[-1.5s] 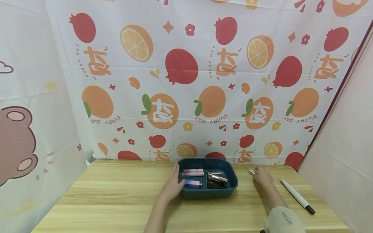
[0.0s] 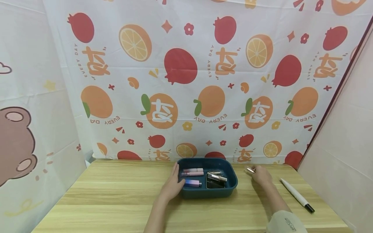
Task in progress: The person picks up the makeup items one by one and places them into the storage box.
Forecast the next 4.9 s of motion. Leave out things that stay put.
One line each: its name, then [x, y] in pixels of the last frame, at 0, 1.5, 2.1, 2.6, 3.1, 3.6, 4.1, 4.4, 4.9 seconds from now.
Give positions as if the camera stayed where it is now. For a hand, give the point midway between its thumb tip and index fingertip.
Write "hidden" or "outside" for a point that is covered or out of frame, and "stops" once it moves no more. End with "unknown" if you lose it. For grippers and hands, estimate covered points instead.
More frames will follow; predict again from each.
silver lipstick tube: [251, 170] [247, 168] [245, 166] [242, 164] [239, 164] [231, 164] [225, 166] [220, 169] [215, 175]
right hand: [243, 173] [240, 171] [237, 168] [234, 166] [230, 166] [224, 167] [218, 169] [213, 172] [208, 177]

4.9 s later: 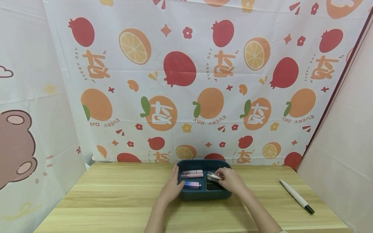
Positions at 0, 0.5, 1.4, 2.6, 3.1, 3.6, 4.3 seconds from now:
silver lipstick tube: [215, 177] [214, 180] [214, 184] [217, 184] stops
right hand: [207, 179] [207, 182] [208, 179] [222, 174] [230, 174] [236, 174] [247, 175]

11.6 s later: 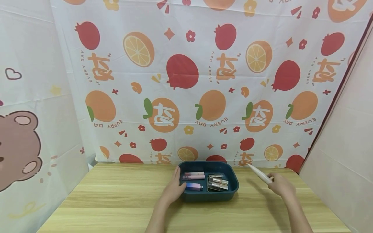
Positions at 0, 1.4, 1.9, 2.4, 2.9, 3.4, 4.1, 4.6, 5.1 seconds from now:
white cosmetic tube with black cap: [262, 176] [246, 172] [240, 172] [232, 171] [225, 170] [221, 170] [213, 170] [208, 169] [206, 170]
right hand: [260, 183] [244, 180] [238, 179] [231, 177] [224, 174] [219, 173] [211, 171] [205, 168] [202, 170]

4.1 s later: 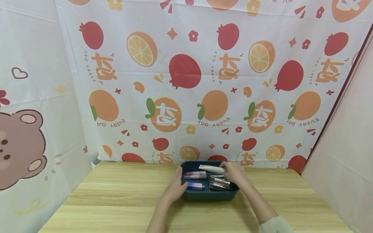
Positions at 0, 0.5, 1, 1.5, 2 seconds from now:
white cosmetic tube with black cap: [215, 170] [209, 169] [208, 170] [208, 174] [206, 174]
right hand: [213, 171] [207, 168] [204, 169] [203, 170] [207, 169]

